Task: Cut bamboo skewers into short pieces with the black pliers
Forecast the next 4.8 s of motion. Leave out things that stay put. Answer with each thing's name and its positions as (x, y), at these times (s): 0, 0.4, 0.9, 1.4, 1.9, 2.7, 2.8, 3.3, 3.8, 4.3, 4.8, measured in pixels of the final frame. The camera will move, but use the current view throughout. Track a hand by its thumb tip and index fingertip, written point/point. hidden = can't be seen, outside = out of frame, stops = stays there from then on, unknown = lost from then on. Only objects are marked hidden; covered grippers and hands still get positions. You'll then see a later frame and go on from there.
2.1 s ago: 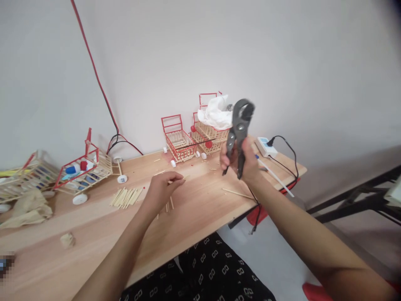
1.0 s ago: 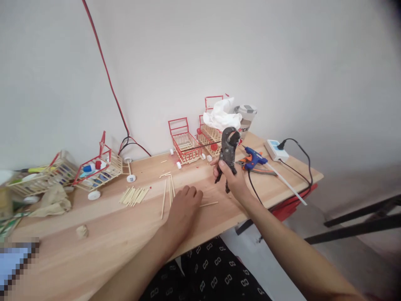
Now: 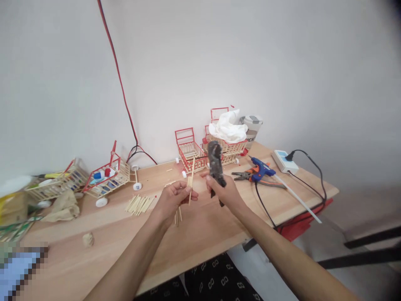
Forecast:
black cutting pliers: (216, 166) (192, 158) (183, 164) (187, 161) (189, 162) (182, 168) (183, 168) (183, 166) (187, 165) (183, 168) (182, 169)
bamboo skewer: (192, 178) (187, 175) (182, 178) (187, 178) (186, 178) (181, 180) (182, 179) (182, 178) (183, 172) (182, 178) (181, 179)
left hand: (192, 186)/(191, 190) (185, 182)/(187, 185) (179, 184)/(182, 185) (181, 187)/(188, 184) (184, 189)/(189, 193) (184, 188)/(180, 188) (184, 188)/(180, 189) (183, 188)/(183, 188) (182, 188)/(183, 188) (183, 188)/(183, 187) (180, 189)/(181, 190)
right hand: (208, 178)/(204, 179) (185, 168)/(188, 176) (177, 176)/(182, 181) (180, 174)/(188, 181) (180, 174)/(185, 184) (178, 183)/(187, 186) (178, 182)/(186, 187) (178, 179)/(183, 185) (179, 177)/(184, 182) (177, 182)/(186, 186) (179, 181)/(185, 185)

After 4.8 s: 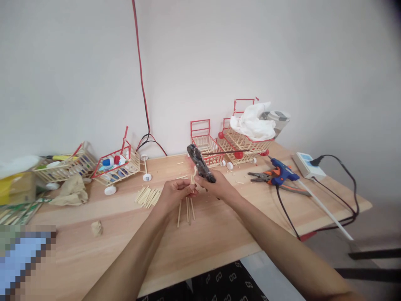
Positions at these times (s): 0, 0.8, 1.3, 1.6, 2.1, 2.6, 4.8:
black cutting pliers: (199, 164) (226, 192) (222, 193) (221, 193) (220, 194) (215, 195) (204, 164)
bamboo skewer: (194, 174) (212, 174) (212, 176) (212, 177) (211, 180) (207, 181) (155, 185)
short bamboo piece: (191, 181) (206, 191) (206, 192) (205, 192) (204, 193) (201, 195) (135, 189)
left hand: (198, 186)/(197, 187) (211, 198)/(210, 198) (212, 200)/(209, 200) (212, 200)/(209, 200) (211, 202)/(207, 201) (203, 202)/(202, 203) (136, 194)/(132, 200)
right hand: (196, 177)/(202, 182) (231, 205)/(236, 215) (228, 206)/(232, 215) (226, 205)/(234, 213) (223, 204)/(240, 214) (216, 202)/(232, 216) (207, 168)/(202, 183)

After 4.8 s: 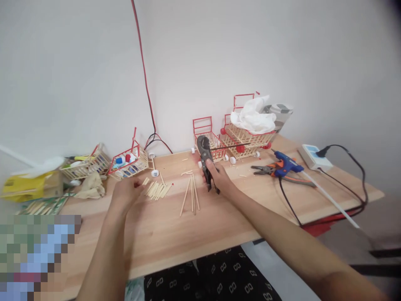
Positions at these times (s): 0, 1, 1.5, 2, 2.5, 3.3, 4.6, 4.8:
black cutting pliers: (206, 157) (211, 155) (218, 153) (219, 151) (220, 151) (216, 153) (220, 152) (227, 169)
bamboo skewer: (162, 179) (170, 165) (206, 172) (207, 173) (207, 171) (206, 172) (202, 165) (205, 164)
short bamboo piece: (145, 182) hidden hidden hidden (205, 173) (204, 176) (199, 170) (201, 171)
left hand: (146, 186)/(143, 192) (173, 168)/(170, 174) (208, 171)/(207, 178) (207, 177)/(209, 182) (208, 177)/(208, 183) (206, 175)/(208, 182) (203, 176)/(202, 180) (204, 176)/(203, 180)
right hand: (209, 160)/(205, 175) (211, 160)/(206, 173) (208, 163)/(209, 172) (208, 162)/(209, 169) (208, 162)/(209, 170) (206, 165)/(208, 173) (217, 161)/(217, 173) (231, 172)/(235, 187)

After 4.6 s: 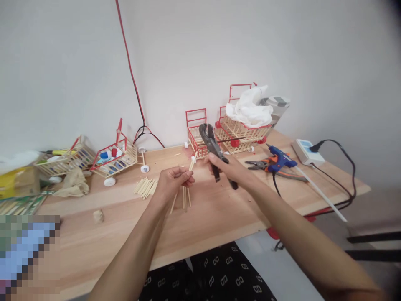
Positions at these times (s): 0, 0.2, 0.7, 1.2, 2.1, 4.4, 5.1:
black cutting pliers: (213, 147) (220, 165) (215, 174) (214, 174) (211, 181) (215, 174) (218, 170)
bamboo skewer: (194, 161) (196, 160) (203, 166) (203, 169) (201, 180) hidden hidden
short bamboo piece: (190, 166) (192, 167) (200, 173) (200, 175) (199, 183) hidden hidden
left hand: (194, 173)/(194, 177) (195, 173)/(195, 177) (202, 179)/(200, 182) (203, 181)/(201, 184) (202, 186)/(200, 188) unknown
right hand: (209, 157)/(209, 169) (224, 168)/(227, 183) (220, 179)/(223, 192) (218, 180)/(226, 195) (214, 184)/(231, 201) (222, 179)/(231, 198) (226, 177)/(230, 196)

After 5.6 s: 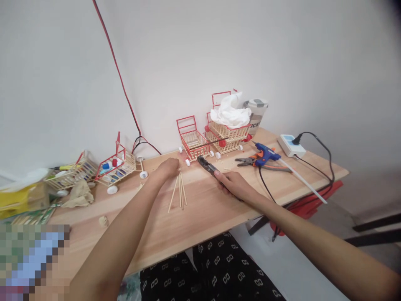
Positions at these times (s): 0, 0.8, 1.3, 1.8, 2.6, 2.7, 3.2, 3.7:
black cutting pliers: (209, 167) (215, 166) (217, 165) (218, 166) (219, 165) (218, 165) (220, 170) (221, 172)
small bamboo offcut: (172, 159) (174, 158) (164, 155) hidden hidden hidden hidden hidden
left hand: (176, 172)/(177, 172) (169, 160)/(171, 160) (166, 160)/(166, 161) (170, 173)/(168, 174) (175, 163)/(170, 167) (179, 171)/(175, 171) (121, 196)/(120, 203) outside
right hand: (216, 172)/(222, 190) (220, 168)/(224, 186) (223, 167)/(224, 185) (224, 167)/(224, 185) (225, 167)/(224, 185) (224, 168)/(224, 186) (223, 170)/(224, 186) (222, 170)/(225, 186)

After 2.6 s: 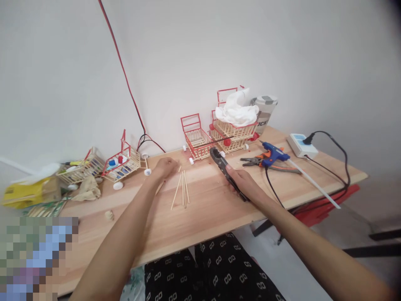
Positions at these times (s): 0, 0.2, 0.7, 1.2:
black cutting pliers: (222, 164) (222, 164) (223, 169) (224, 172)
left hand: (178, 161)/(174, 165) (182, 169)/(179, 169) (124, 192)/(123, 200) outside

